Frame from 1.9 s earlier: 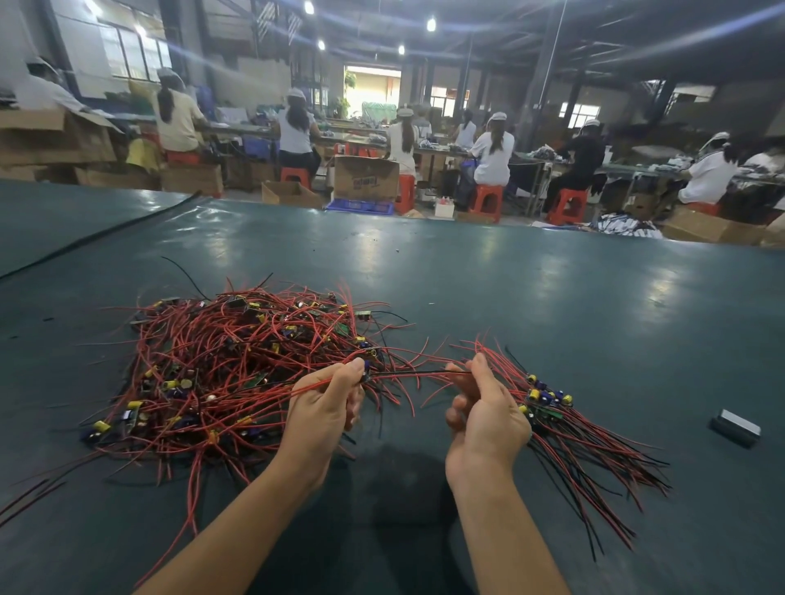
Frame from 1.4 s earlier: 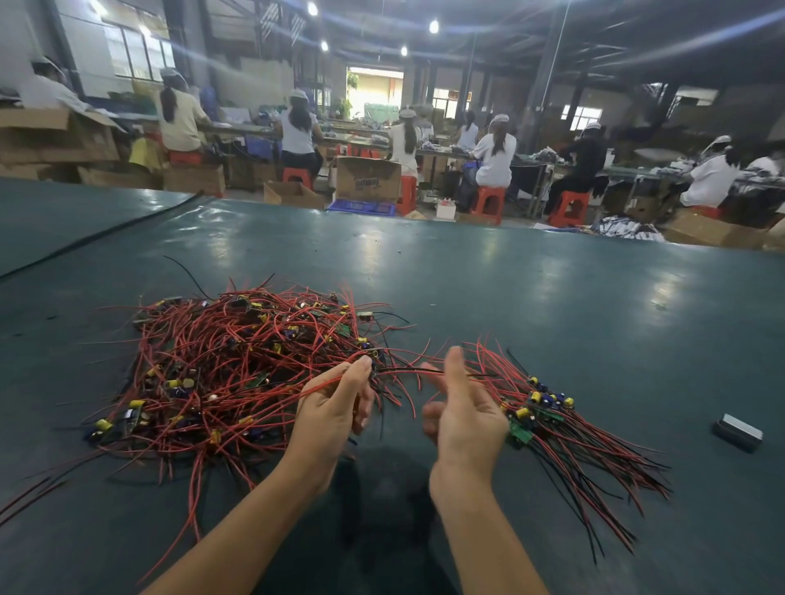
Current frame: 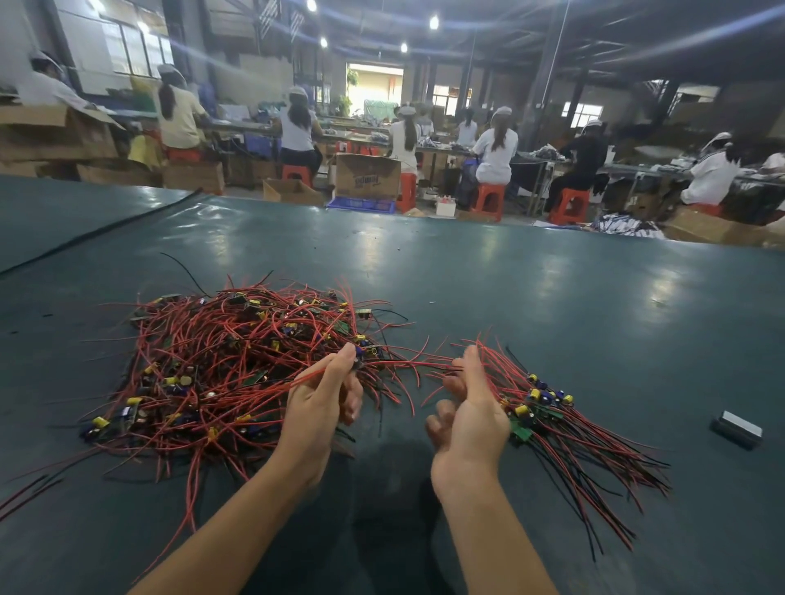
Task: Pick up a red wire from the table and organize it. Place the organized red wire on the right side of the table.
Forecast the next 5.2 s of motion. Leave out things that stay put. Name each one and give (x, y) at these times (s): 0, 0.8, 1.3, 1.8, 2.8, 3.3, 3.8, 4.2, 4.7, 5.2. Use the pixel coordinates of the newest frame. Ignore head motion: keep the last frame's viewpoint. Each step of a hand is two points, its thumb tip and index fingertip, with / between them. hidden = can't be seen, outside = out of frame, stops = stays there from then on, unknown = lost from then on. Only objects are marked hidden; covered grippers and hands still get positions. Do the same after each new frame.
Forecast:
red wire with small circuit board: (351, 364) (535, 391) hidden hidden hidden hidden hidden hidden hidden hidden
red wire with small circuit board: hidden hidden hidden hidden (432, 363) (382, 372) (379, 376) (382, 380) (385, 381) (374, 382)
left hand: (356, 348)/(351, 391) (391, 368)/(388, 420) (372, 374)/(372, 358) (352, 390)/(359, 375) (401, 388)/(395, 409) (374, 364)/(395, 385) (365, 365)/(371, 409) (365, 365)/(372, 410) (379, 360)/(401, 404) (381, 365)/(387, 400)
right hand: (459, 347)/(444, 367) (534, 386)/(527, 389) (477, 373)/(473, 368) (433, 380)/(435, 366) (426, 348)/(410, 350) (380, 364)/(372, 366) (378, 370)/(377, 377) (390, 371)/(377, 378) (393, 371)/(377, 376) (402, 367)/(391, 369)

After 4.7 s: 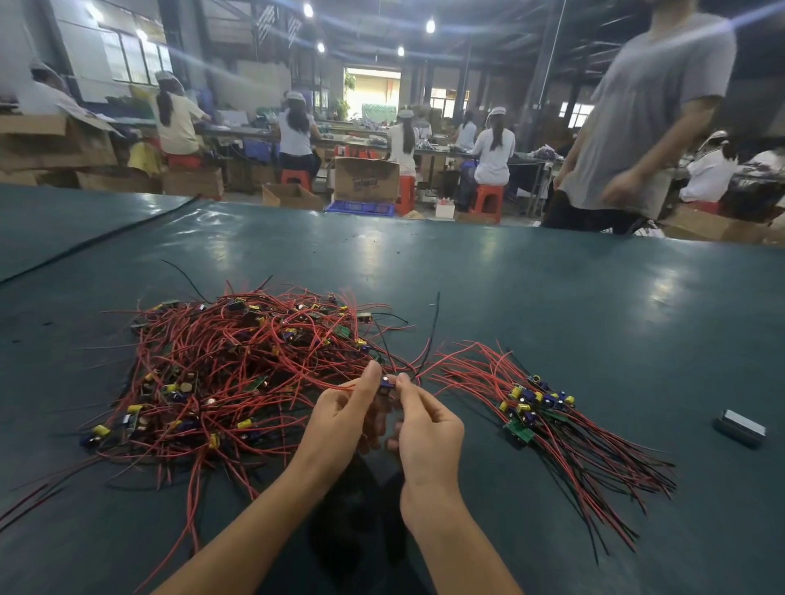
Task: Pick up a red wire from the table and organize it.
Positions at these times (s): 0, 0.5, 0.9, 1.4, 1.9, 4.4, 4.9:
red wire with small circuit board: (385, 384) (374, 385) (371, 385) (369, 387) (365, 379) (375, 389) (392, 364)
left hand: (379, 362)/(402, 406) (381, 368)/(387, 403) (384, 370)/(389, 409) (387, 368)/(391, 405) (379, 362)/(390, 399) (380, 362)/(366, 414) (415, 404)/(391, 424)
right hand: (393, 373)/(377, 379) (402, 369)/(391, 371) (459, 367)/(450, 366) (475, 370)/(456, 363) (398, 359)/(373, 380) (382, 373)/(376, 391) (403, 361)/(389, 375)

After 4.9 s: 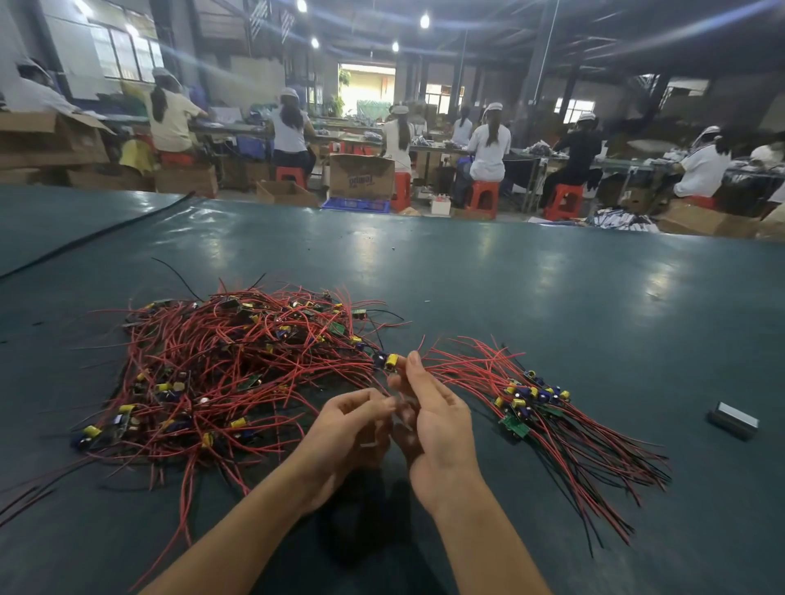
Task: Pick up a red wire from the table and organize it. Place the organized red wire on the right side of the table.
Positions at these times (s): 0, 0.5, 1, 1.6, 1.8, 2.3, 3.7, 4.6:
red wire with small circuit board: (386, 362) (365, 373) (350, 373) (347, 371) (347, 369) (349, 371) (528, 338) (513, 396)
left hand: (410, 402)/(386, 423) (370, 366)/(392, 396) (358, 359)/(363, 409) (358, 357)/(365, 407) (357, 357)/(364, 407) (359, 359)/(366, 411) (412, 445)/(387, 444) (325, 373)/(325, 356)
right hand: (398, 359)/(383, 373) (369, 372)/(358, 401) (413, 367)/(392, 388) (440, 358)/(429, 365) (439, 362)/(424, 364) (470, 362)/(447, 352) (516, 315)/(507, 334) (387, 390)/(383, 375)

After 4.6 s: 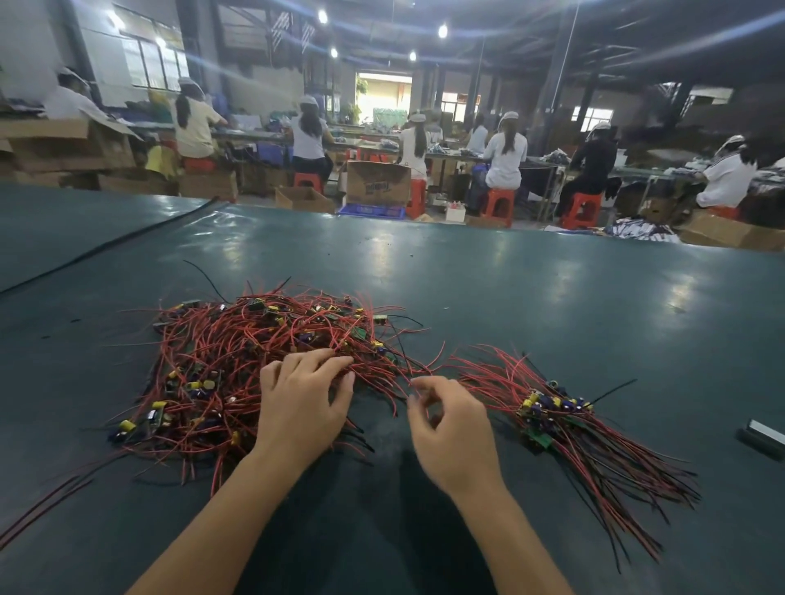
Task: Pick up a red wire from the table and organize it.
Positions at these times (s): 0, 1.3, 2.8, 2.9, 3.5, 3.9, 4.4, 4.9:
red wire with small circuit board: hidden hidden (378, 351) (401, 358) (511, 361) (478, 369) (430, 384) (407, 392)
left hand: (349, 377)/(349, 359) (368, 356)/(395, 407) (357, 358)/(371, 384) (381, 372)/(391, 392) (367, 356)/(370, 380) (376, 345)/(382, 366) (428, 364)/(436, 393) (397, 373)/(415, 401)
right hand: (410, 395)/(406, 380) (401, 394)/(389, 370) (511, 384)/(538, 372) (476, 357)/(477, 379) (486, 346)/(468, 344) (447, 357)/(455, 340) (404, 386)/(421, 372) (406, 385)/(400, 385)

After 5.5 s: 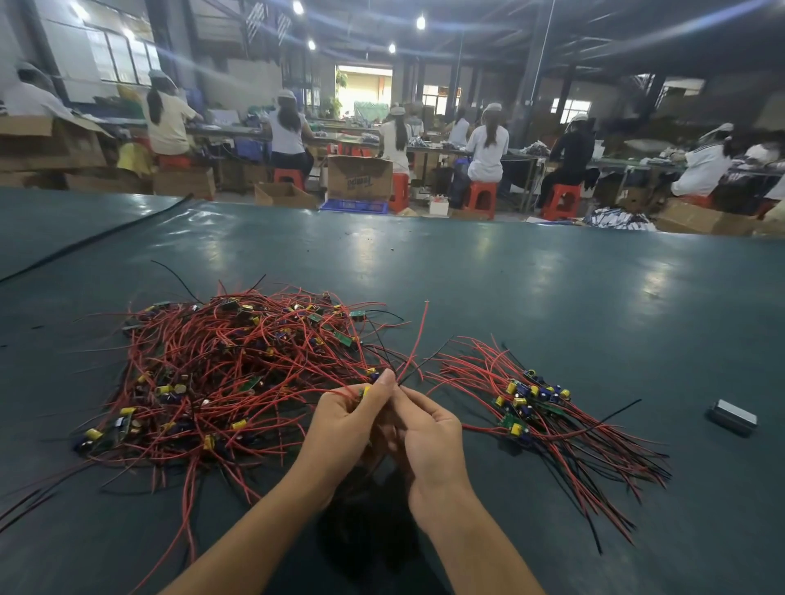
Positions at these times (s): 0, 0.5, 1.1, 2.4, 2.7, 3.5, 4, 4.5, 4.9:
red wire with small circuit board: (374, 390) (369, 386) (363, 386) (373, 390) (376, 387) (367, 399) (401, 369) (376, 382) (373, 378)
left hand: (395, 371)/(402, 414) (381, 363)/(393, 412) (375, 362)/(385, 412) (389, 363)/(401, 417) (392, 363)/(398, 417) (389, 377)/(378, 408) (383, 371)/(389, 406) (380, 368)/(398, 381) (378, 366)/(391, 377)
right hand: (376, 382)/(365, 389) (424, 364)/(424, 369) (450, 363)/(453, 362) (422, 365)/(407, 375) (490, 357)/(472, 361) (424, 358)/(389, 387) (406, 370)/(394, 374) (379, 383)/(369, 377) (381, 383)/(372, 374)

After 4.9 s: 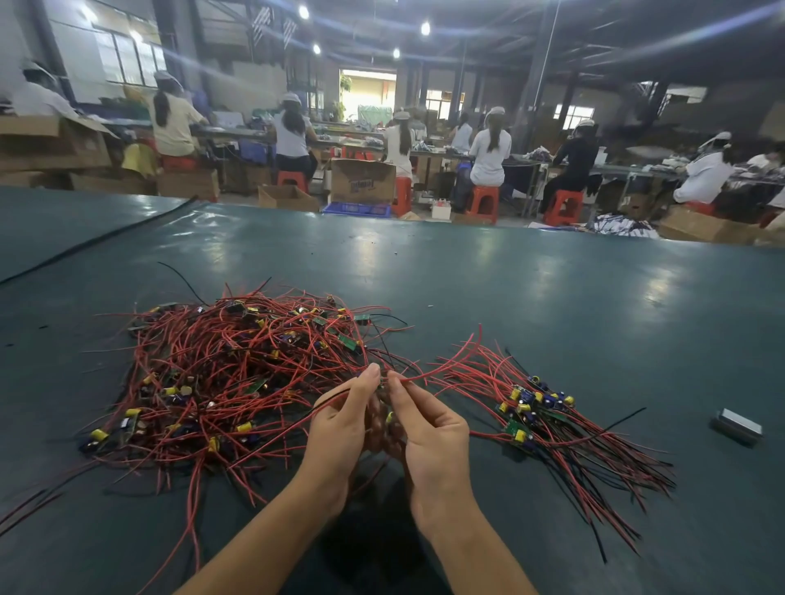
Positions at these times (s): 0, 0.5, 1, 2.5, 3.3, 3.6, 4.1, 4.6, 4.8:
red wire with small circuit board: (378, 383) (373, 386) (370, 382) (372, 384) (390, 392) (387, 392) (413, 384) (544, 374) (536, 400)
left hand: (383, 370)/(396, 382) (382, 370)/(380, 423) (369, 366)/(361, 416) (376, 368)/(383, 407) (400, 379)/(398, 431) (401, 372)/(397, 424) (434, 426)/(407, 415) (401, 432)/(406, 406) (394, 428)/(397, 406)
right hand: (386, 387)/(376, 379) (407, 372)/(404, 376) (443, 372)/(451, 361) (391, 374)/(385, 379) (479, 367)/(483, 376) (513, 354)/(500, 363) (411, 366)/(395, 381) (503, 332)/(506, 355) (506, 375)/(514, 379)

